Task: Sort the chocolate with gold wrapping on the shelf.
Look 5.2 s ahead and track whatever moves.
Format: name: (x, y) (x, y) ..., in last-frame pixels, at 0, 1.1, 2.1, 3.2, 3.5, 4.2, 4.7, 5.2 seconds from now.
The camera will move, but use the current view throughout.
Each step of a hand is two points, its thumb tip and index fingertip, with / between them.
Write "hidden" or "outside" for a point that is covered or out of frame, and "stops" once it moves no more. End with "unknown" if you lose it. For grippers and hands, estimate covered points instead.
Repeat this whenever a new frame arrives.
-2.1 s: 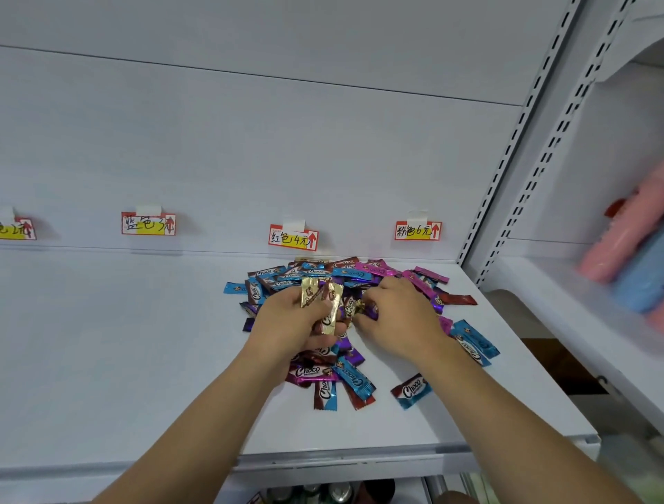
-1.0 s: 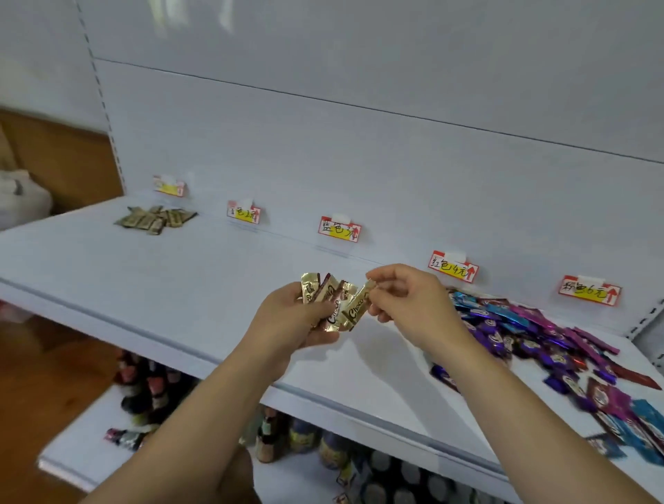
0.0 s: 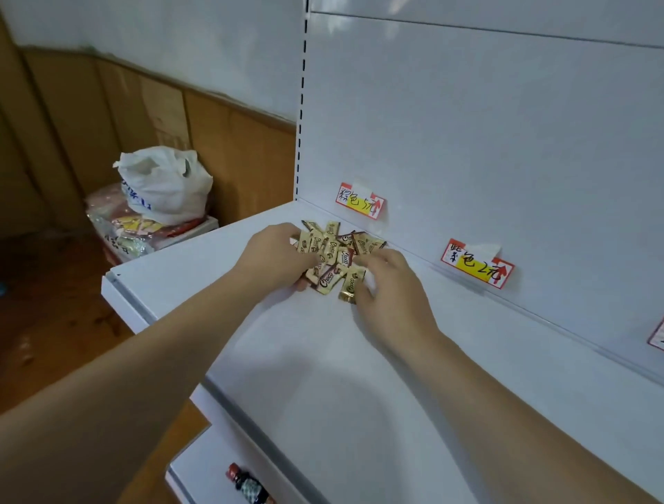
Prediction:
left hand: (316, 259)/(306, 251) (388, 305)/(372, 265) outside outside outside outside outside outside
right hand: (363, 287)/(356, 262) (397, 340)/(417, 295) outside outside outside outside outside outside

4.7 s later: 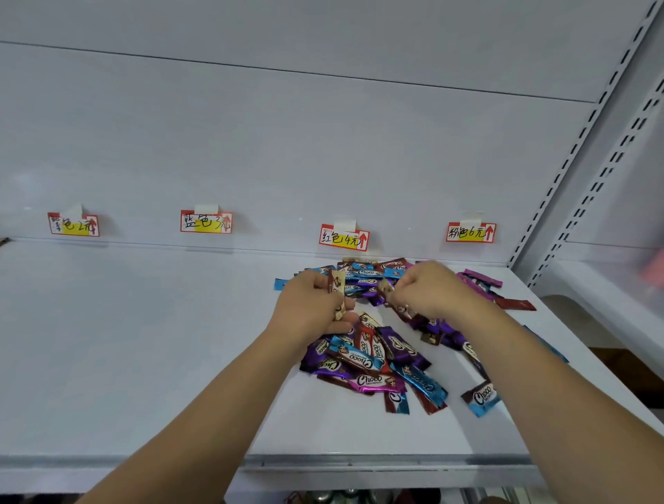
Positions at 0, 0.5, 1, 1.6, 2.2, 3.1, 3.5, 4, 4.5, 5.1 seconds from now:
bunch of gold chocolate bars: (337, 292) (340, 285) (357, 285) (370, 291) (317, 290) outside outside hidden hidden hidden
gold chocolate bar: hidden hidden (381, 286) (383, 296) (333, 293) hidden hidden hidden hidden hidden
gold chocolate bar: hidden hidden hidden (409, 310) (363, 282) outside outside hidden hidden hidden
left hand: (337, 301)/(336, 287) (344, 290)/(341, 285) (360, 285)/(359, 285) (382, 297)/(375, 289) (329, 303)/(321, 293) outside outside outside (164, 277)/(153, 249) (408, 341)/(407, 307)
right hand: (389, 299)/(402, 307) (364, 325)/(370, 322) (392, 270)/(387, 276) (400, 309)/(426, 310) (362, 275)/(367, 270) outside outside outside (172, 312)/(206, 265) (435, 320)/(424, 312)

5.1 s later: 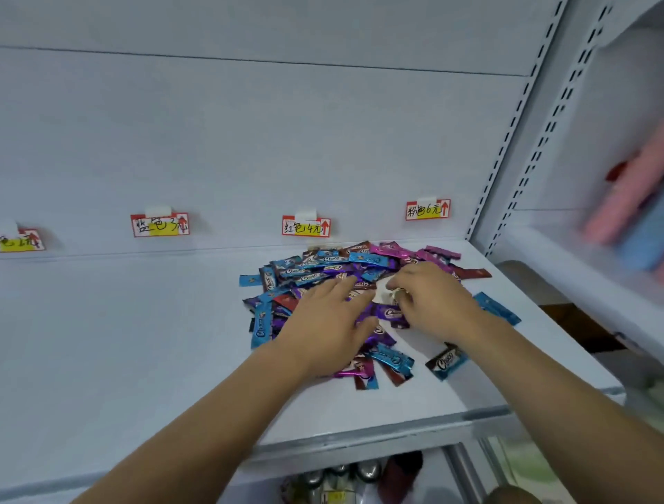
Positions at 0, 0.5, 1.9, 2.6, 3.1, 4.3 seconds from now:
bunch of gold chocolate bars: (395, 296) (405, 298) (371, 273) (355, 264) (341, 269) (291, 265)
gold chocolate bar: hidden hidden (392, 282) (359, 266) (347, 270) hidden
gold chocolate bar: hidden hidden hidden (411, 284) (397, 274) (297, 270)
left hand: (375, 320)/(373, 288) (388, 327)/(388, 303) (372, 284)/(366, 270) (360, 266)/(353, 261) (347, 272)/(344, 263) (293, 270)/(296, 261)
right hand: (400, 297)/(391, 291) (388, 315)/(389, 300) (398, 281)/(415, 284) (402, 270)/(421, 279) (399, 278)/(405, 283) (341, 264)/(340, 261)

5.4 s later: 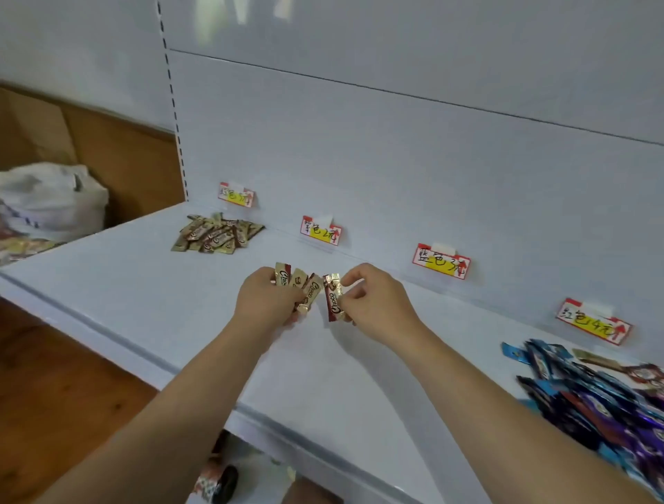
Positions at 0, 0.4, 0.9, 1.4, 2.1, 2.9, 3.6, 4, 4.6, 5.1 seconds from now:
bunch of gold chocolate bars: (298, 285) (206, 222) hidden hidden hidden hidden hidden hidden hidden hidden
gold chocolate bar: (334, 297) (239, 238) (219, 239) hidden hidden hidden hidden hidden hidden hidden
bunch of gold chocolate bars: (597, 360) hidden hidden hidden hidden (629, 370) outside outside outside outside
left hand: (299, 299)/(297, 290) (212, 236)/(206, 230) (210, 242)/(209, 226) (266, 263)/(258, 237) (537, 371)/(515, 325) (575, 375)/(551, 366) (635, 365)/(617, 378) (632, 368)/(604, 381) (637, 372)/(616, 377) outside
right hand: (348, 301)/(341, 290) (251, 242)/(238, 239) (210, 250)/(231, 232) (273, 273)/(295, 251) (537, 374)/(556, 343) (596, 375)/(585, 374) outside/(657, 378) outside (663, 401)/(662, 394) outside

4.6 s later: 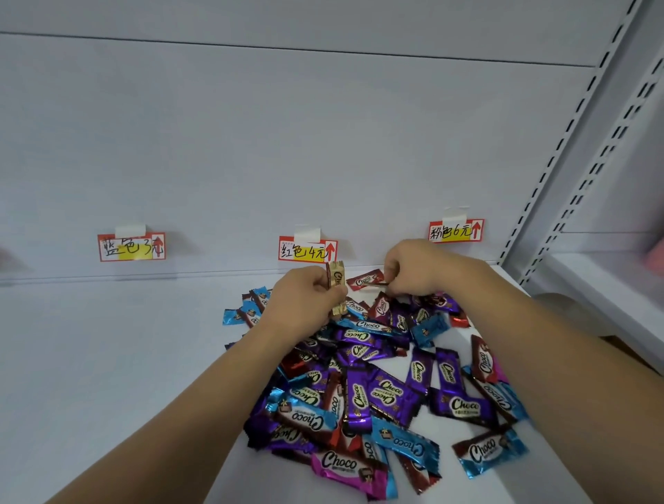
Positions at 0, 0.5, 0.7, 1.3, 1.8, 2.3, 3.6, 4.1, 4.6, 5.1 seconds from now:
bunch of gold chocolate bars: (336, 287) (379, 277) (386, 282) (363, 291) (364, 280) (326, 283) (299, 288) (309, 294) (283, 316) (277, 319)
gold chocolate bar: hidden (390, 272) (391, 278) (367, 290) (367, 277) (330, 280) (306, 289) hidden hidden hidden
gold chocolate bar: hidden hidden hidden hidden hidden hidden (362, 319) (325, 300) (294, 321) (286, 326)
left hand: (347, 287)/(337, 297) (376, 275)/(382, 283) (391, 283)/(387, 296) (368, 291)/(354, 305) (368, 273)/(363, 288) (329, 276)/(318, 290) (305, 287)/(305, 280) (321, 293)/(322, 287) (294, 318)/(290, 311) (288, 317)/(282, 311)
right hand: (391, 296)/(389, 291) (403, 283)/(400, 274) (421, 290)/(411, 287) (412, 330)/(402, 301) (461, 287)/(444, 282) (404, 302)/(396, 284) (367, 327)/(368, 321) (335, 301)/(332, 294) (366, 316)/(358, 294) (369, 317)/(362, 312)

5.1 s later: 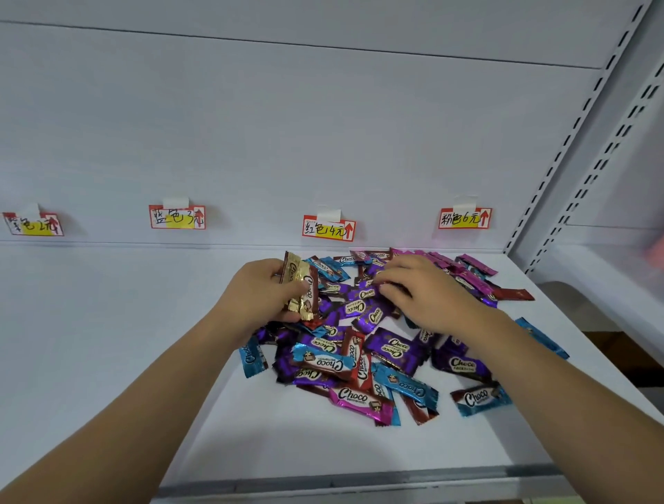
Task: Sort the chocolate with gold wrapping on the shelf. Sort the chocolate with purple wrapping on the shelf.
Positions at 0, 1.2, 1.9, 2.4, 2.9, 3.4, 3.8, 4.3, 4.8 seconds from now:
bunch of gold chocolate bars: (300, 285) (222, 302) outside outside hidden hidden hidden hidden hidden
gold chocolate bar: (308, 292) (242, 310) outside hidden hidden hidden hidden hidden hidden
gold chocolate bar: hidden (282, 279) outside outside hidden hidden hidden hidden hidden
left hand: (310, 284)/(305, 279) (237, 306)/(234, 303) outside outside outside (104, 303)/(102, 267) (277, 334)/(271, 298) (322, 352)/(308, 305) (334, 303)/(328, 297)
right hand: (381, 290)/(375, 287) (297, 288)/(292, 292) outside outside outside (86, 341)/(130, 278) (297, 349)/(322, 296) (368, 321)/(369, 297) (379, 288)/(375, 275)

